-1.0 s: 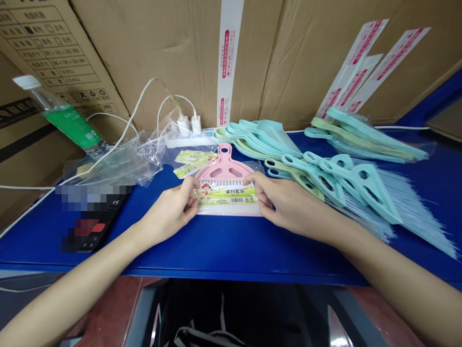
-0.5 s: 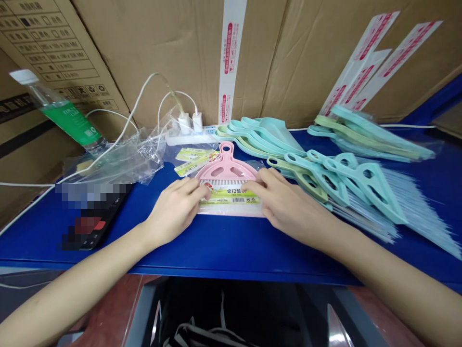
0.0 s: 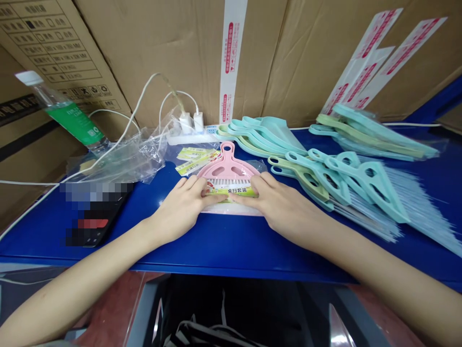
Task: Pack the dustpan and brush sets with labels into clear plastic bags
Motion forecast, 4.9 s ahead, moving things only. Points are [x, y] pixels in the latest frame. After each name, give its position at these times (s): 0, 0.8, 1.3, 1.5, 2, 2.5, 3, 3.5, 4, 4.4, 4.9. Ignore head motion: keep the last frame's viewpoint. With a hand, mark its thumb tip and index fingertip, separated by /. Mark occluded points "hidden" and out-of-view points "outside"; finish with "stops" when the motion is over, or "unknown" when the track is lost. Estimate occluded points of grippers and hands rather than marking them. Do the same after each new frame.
left hand: [200, 199]/[224, 197] [188, 187]/[202, 199] [197, 195]/[193, 201] [201, 193]/[193, 200] [201, 197]/[213, 199] [208, 203]/[226, 196] [207, 202]/[226, 197] [202, 200]/[219, 197] [192, 191]/[208, 195] [187, 188]/[200, 198] [181, 186]/[199, 198]
right hand: [254, 197]/[228, 197] [277, 193]/[255, 201] [265, 194]/[266, 203] [265, 193]/[267, 201] [260, 188]/[260, 200] [242, 203]/[227, 199] [244, 201]/[229, 201] [251, 203]/[235, 202] [259, 200]/[236, 202] [267, 197]/[242, 201] [271, 195]/[251, 202]

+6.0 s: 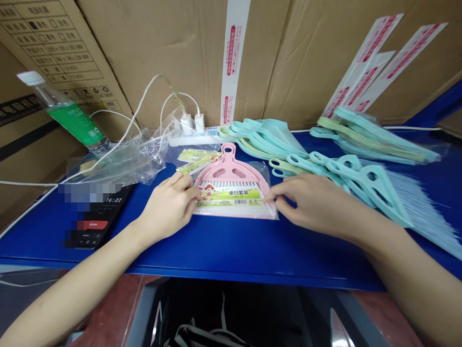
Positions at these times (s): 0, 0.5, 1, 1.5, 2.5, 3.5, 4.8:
left hand: [191, 195]/[196, 200] [205, 196]/[202, 199] [210, 205]/[218, 198] [209, 207]/[220, 202] [206, 204]/[222, 200] [189, 193]/[208, 202] [194, 192]/[198, 193]
right hand: [276, 197]/[265, 206] [264, 192]/[262, 203] [250, 204]/[234, 203] [243, 206]/[229, 204] [252, 202]/[232, 204] [270, 196]/[251, 206] [263, 187]/[257, 196]

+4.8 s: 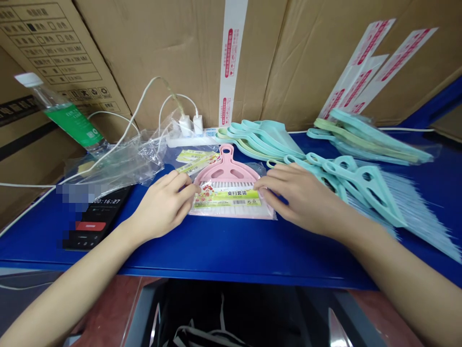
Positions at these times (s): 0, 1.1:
left hand: [192, 193]/[196, 193] [193, 193]/[198, 176]
right hand: [261, 188]/[255, 196] [259, 187]/[251, 174]

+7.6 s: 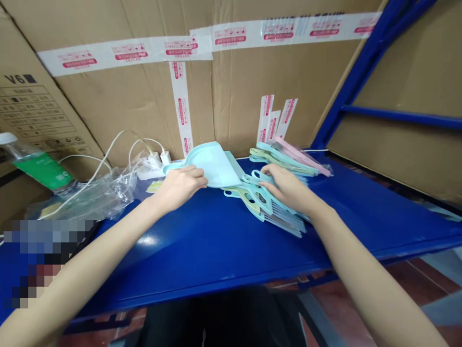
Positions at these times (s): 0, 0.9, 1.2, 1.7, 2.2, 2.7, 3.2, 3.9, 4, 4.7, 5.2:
teal dustpan: [209, 165] [195, 245] [199, 247] [201, 245] [203, 242] [201, 242] [202, 242] [201, 244] [202, 244] [197, 244] [197, 244]
teal hand brush: [290, 202] [209, 217] [202, 222] [202, 225] [202, 231] [202, 231] [204, 232] [204, 235] [203, 235] [197, 237] [196, 236]
left hand: [205, 182]/[200, 189] [153, 214]/[158, 221] [158, 211]/[160, 227] [165, 214]/[168, 226] [166, 216]/[174, 223] [167, 220]/[168, 224] [168, 223]/[164, 227] [165, 226]/[167, 224] [163, 227]/[166, 227] [160, 218]/[163, 224] [157, 213]/[159, 210]
right hand: [258, 181]/[257, 179] [174, 224]/[174, 220] [167, 232]/[168, 226] [160, 230]/[163, 227] [173, 250]/[166, 216] [171, 247]/[167, 211] [175, 242]/[169, 214] [181, 240]/[166, 216] [179, 240]/[164, 216] [172, 250]/[171, 216] [178, 228]/[175, 212]

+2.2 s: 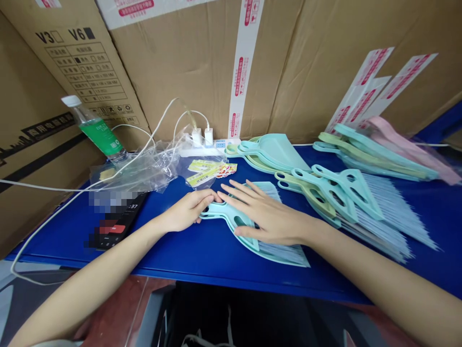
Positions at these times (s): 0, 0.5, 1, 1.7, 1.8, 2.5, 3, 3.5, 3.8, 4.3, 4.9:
teal hand brush: [256, 221] [256, 221] [256, 221] [254, 224] [254, 224] [245, 225] stops
yellow-green paper label: [211, 174] [211, 174] [211, 174] [211, 174] [211, 174] [211, 174] [211, 174] [208, 175] [209, 174] [210, 173] [248, 181]
left hand: [219, 198]/[221, 205] [220, 202]/[218, 205] [220, 206]/[214, 208] [216, 208]/[216, 206] [214, 209]/[215, 208] [209, 198]/[209, 204] [204, 192]/[202, 189] [177, 186]/[181, 191] [175, 188]/[181, 191] [178, 189]/[184, 192] [207, 193]/[204, 195]
right hand: [228, 236]/[214, 196] [225, 231]/[215, 191] [227, 227]/[216, 195] [232, 225]/[214, 197] [230, 225]/[212, 196] [227, 235]/[217, 197] [231, 212]/[222, 193] [228, 172]/[227, 175] [231, 164]/[224, 169] [228, 165]/[229, 171] [275, 193]/[267, 200]

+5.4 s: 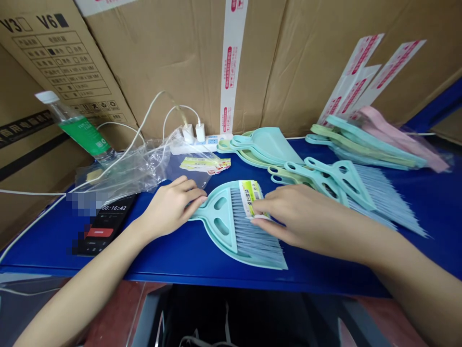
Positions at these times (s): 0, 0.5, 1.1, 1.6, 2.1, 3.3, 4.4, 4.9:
teal dustpan: [238, 228] [239, 228] [238, 228] [239, 229] [238, 229] [237, 217] [264, 204] hidden
teal hand brush: [237, 220] [237, 220] [237, 220] [237, 220] [237, 220] [236, 207] [262, 192] hidden
yellow-green paper label: [252, 200] [258, 223] [257, 222] [256, 222] [255, 221] [257, 205] [285, 188] hidden
clear plastic bag: [189, 169] [189, 169] [189, 169] [189, 169] [189, 169] [189, 169] [192, 177] [196, 187]
left hand: [204, 197]/[203, 200] [207, 200]/[206, 203] [208, 200]/[206, 203] [207, 200]/[205, 204] [207, 199]/[205, 203] [207, 195]/[215, 191] [196, 200]/[206, 195] [206, 203]/[198, 213]
right hand: [254, 217]/[267, 228] [256, 244]/[240, 192] [252, 248]/[238, 193] [258, 249]/[238, 192] [254, 247]/[240, 192] [250, 185]/[247, 165] [271, 177]/[257, 162] unknown

